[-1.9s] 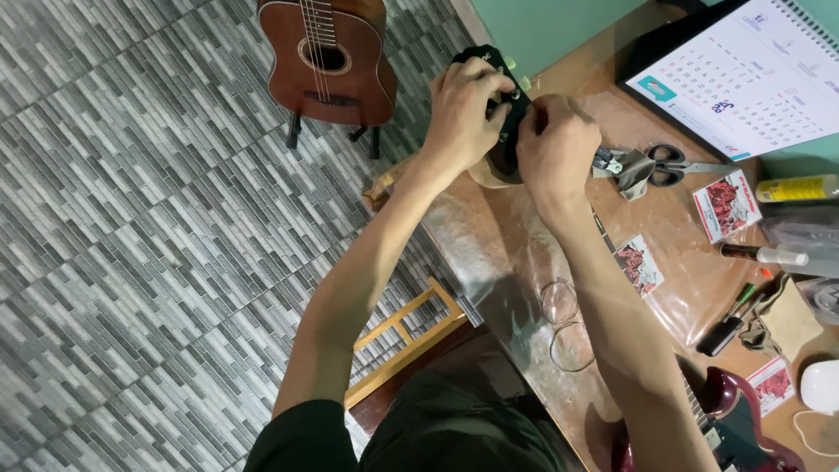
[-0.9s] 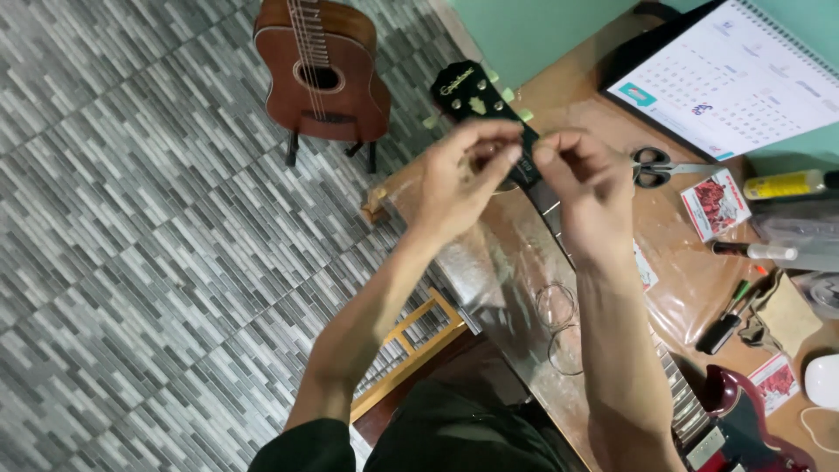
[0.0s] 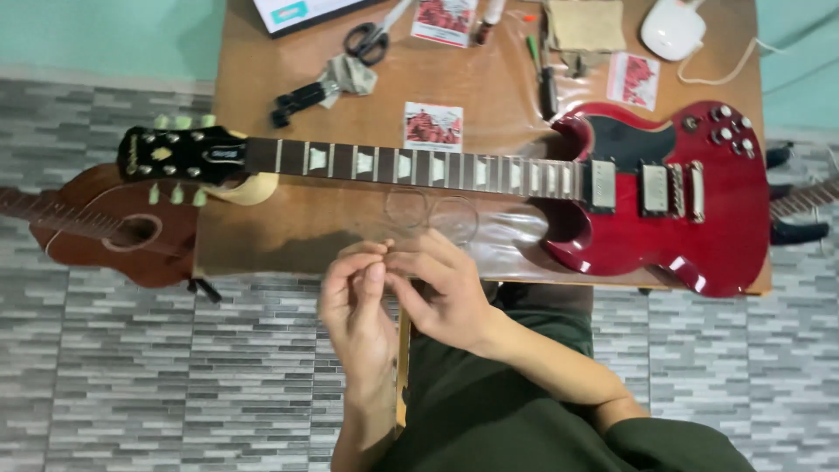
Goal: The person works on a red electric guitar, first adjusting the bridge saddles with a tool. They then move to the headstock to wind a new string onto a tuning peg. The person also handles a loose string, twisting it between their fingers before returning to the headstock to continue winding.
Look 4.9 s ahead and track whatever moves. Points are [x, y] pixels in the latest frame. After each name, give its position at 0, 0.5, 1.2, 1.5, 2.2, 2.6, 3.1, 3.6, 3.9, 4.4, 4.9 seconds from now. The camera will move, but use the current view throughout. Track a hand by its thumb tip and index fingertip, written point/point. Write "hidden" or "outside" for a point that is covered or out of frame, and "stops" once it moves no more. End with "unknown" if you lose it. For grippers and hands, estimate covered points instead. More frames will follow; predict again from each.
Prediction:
thin guitar string piece: [385, 256] [477, 308] [537, 312] [543, 302] [500, 288] [446, 321] [505, 332] [527, 371] [530, 389] [527, 376] [557, 385]
left hand: [381, 267]/[381, 259] [472, 307]/[473, 306] [520, 314]/[519, 312] [533, 306]/[539, 303] [494, 298]/[494, 294] [436, 315]/[432, 315] [508, 338]/[496, 344] [522, 368]/[504, 379] [525, 391]/[515, 393] [519, 373]/[512, 378] [552, 387]/[538, 387]
right hand: [388, 273]/[384, 263] [484, 313]/[482, 302] [561, 341]/[547, 330] [564, 322]/[551, 317] [513, 268]/[509, 258] [449, 332]/[442, 310] [511, 321]/[516, 329] [538, 355]/[536, 370] [542, 395]/[542, 394] [529, 372]/[539, 367] [567, 380]/[572, 387]

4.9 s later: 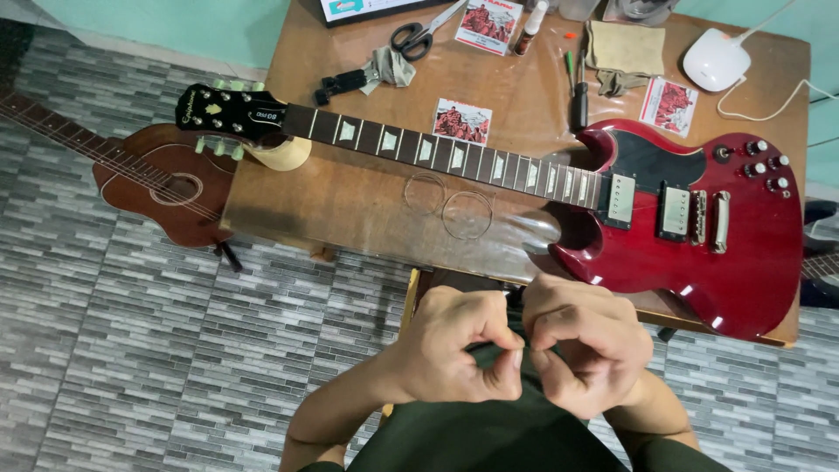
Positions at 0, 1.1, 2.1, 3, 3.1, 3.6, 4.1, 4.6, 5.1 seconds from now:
thin guitar string piece: [527, 345] [533, 331] [522, 348] [534, 377] [528, 359] [527, 346] [531, 377] [534, 358] [542, 351]
left hand: [522, 348]/[508, 345] [530, 335]/[517, 328] [518, 349]/[502, 349] [526, 378]/[514, 374] [522, 366]/[509, 364] [524, 348]/[507, 348] [525, 376]/[516, 372] [523, 358]/[519, 355] [536, 354]/[531, 345]
right hand: [536, 340]/[540, 348] [531, 334]/[545, 328] [533, 358]/[556, 361] [553, 385]/[559, 358] [568, 385]/[568, 350] [528, 349]/[541, 342] [540, 385]/[539, 373] [538, 367]/[541, 344] [545, 351]/[550, 345]

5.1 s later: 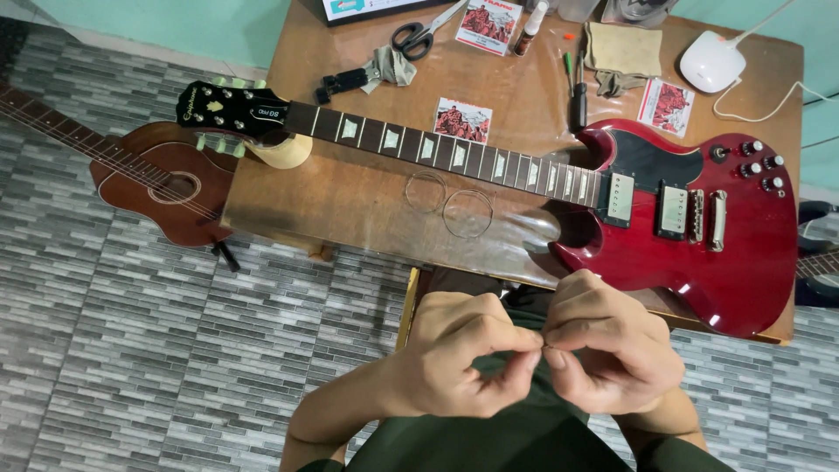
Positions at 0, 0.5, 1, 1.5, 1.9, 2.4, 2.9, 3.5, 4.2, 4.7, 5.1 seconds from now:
thin guitar string piece: [544, 345] [546, 343] [540, 318] [531, 304] [544, 308] [531, 310] [535, 313] [540, 327] [536, 336] [538, 343] [539, 347]
left hand: [539, 348]/[534, 338] [535, 352]/[535, 342] [532, 318]/[527, 313] [528, 311]/[528, 314] [532, 310]/[534, 303] [511, 295]/[521, 302] [515, 305]/[519, 309] [527, 323]/[528, 318] [511, 329]/[523, 332] [489, 333]/[530, 334] [515, 341]/[530, 339]
right hand: [547, 345]/[552, 338] [551, 344]/[559, 339] [554, 322]/[552, 313] [536, 322]/[540, 311] [553, 310]/[553, 314] [548, 319]/[527, 308] [530, 321]/[544, 311] [538, 325]/[549, 325] [546, 351]/[548, 332] [548, 350]/[550, 339] [547, 355]/[553, 346]

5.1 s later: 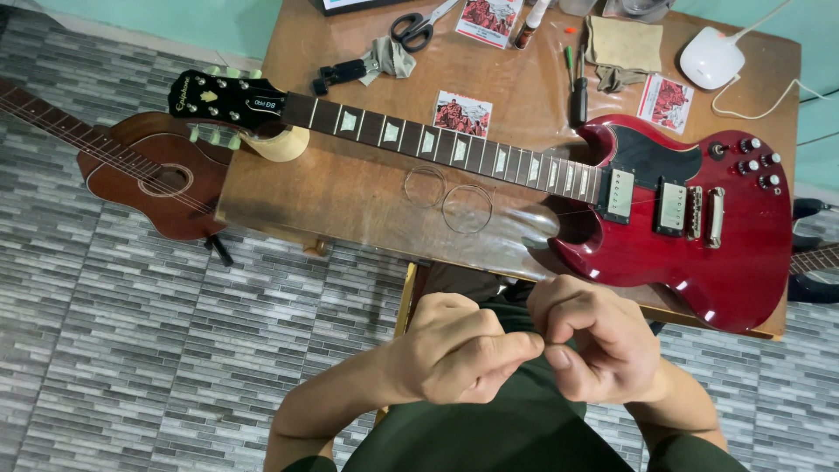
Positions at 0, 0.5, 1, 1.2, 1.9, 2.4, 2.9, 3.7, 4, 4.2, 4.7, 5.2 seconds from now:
thin guitar string piece: [545, 344] [553, 364] [546, 341] [550, 343] [543, 324] [486, 244] [476, 256] [484, 306] [481, 307] [481, 309] [493, 308] [488, 318]
left hand: [520, 337]/[536, 335] [539, 357]/[546, 355] [529, 335]/[535, 333] [524, 333]/[542, 331] [525, 328]/[514, 326] [484, 244]/[486, 245] [475, 260]/[475, 255] [481, 302]/[478, 304] [469, 305]/[460, 309] [466, 304]/[454, 310] [484, 305]/[485, 298] [488, 321]/[492, 295]
right hand: [554, 351]/[558, 342] [566, 363]/[565, 361] [554, 357]/[569, 357] [559, 354]/[576, 364] [571, 333]/[575, 312] [482, 271]/[479, 255] [478, 266]/[467, 265] [492, 304]/[488, 303] [487, 313]/[487, 304] [489, 313]/[491, 301] [505, 311]/[500, 307] [502, 323]/[497, 311]

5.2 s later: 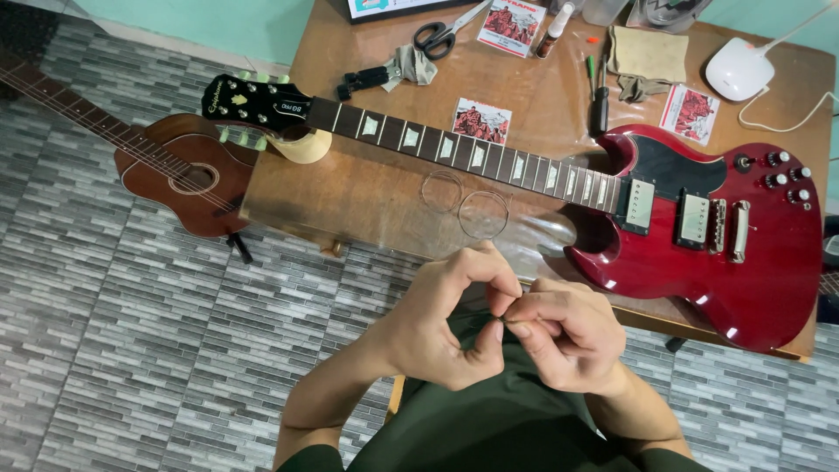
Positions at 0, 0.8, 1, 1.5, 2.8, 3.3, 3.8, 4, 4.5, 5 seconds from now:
thin guitar string piece: [503, 319] [516, 329] [518, 332] [507, 331] [524, 322] [509, 326] [530, 324] [527, 331] [527, 333] [517, 342]
left hand: [503, 322]/[509, 295] [486, 329]/[515, 322] [503, 329]/[518, 317] [504, 321]/[530, 322] [516, 318]/[515, 317] [509, 323]/[487, 324] [503, 327]/[503, 304] [515, 328]/[522, 323] [521, 322]/[520, 326] [515, 339]/[503, 335]
right hand: [517, 325]/[513, 313] [521, 333]/[523, 327] [529, 337]/[530, 332] [516, 334]/[518, 329] [536, 325]/[537, 321] [522, 333]/[522, 325] [553, 331]/[550, 324] [541, 334]/[541, 322] [541, 336]/[541, 324] [531, 340]/[525, 335]

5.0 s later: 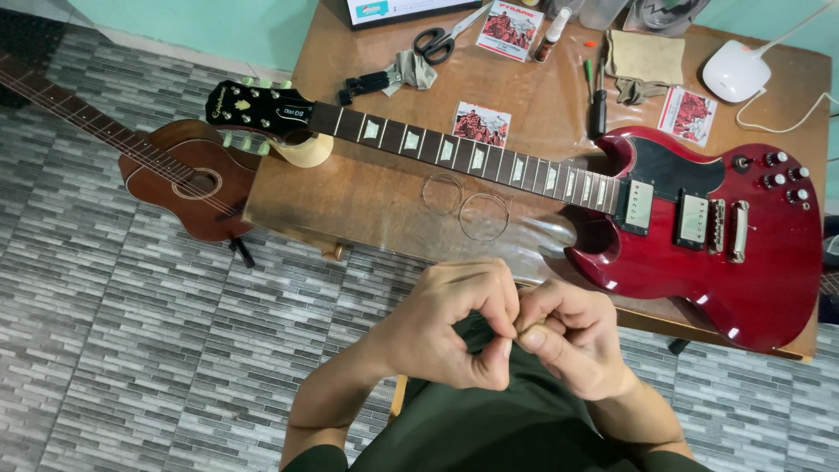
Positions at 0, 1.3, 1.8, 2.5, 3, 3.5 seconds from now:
thin guitar string piece: [515, 340] [528, 326] [525, 328] [519, 332] stops
left hand: [513, 337]/[501, 332] [519, 331]/[524, 305] [518, 322]/[514, 323] [511, 317]/[509, 324] [517, 337]/[523, 331] [515, 328]/[507, 331]
right hand: [529, 337]/[523, 334] [545, 332]/[540, 329] [539, 330]/[534, 321] [534, 335]/[528, 330] [544, 341]/[539, 338] [540, 340]/[535, 334]

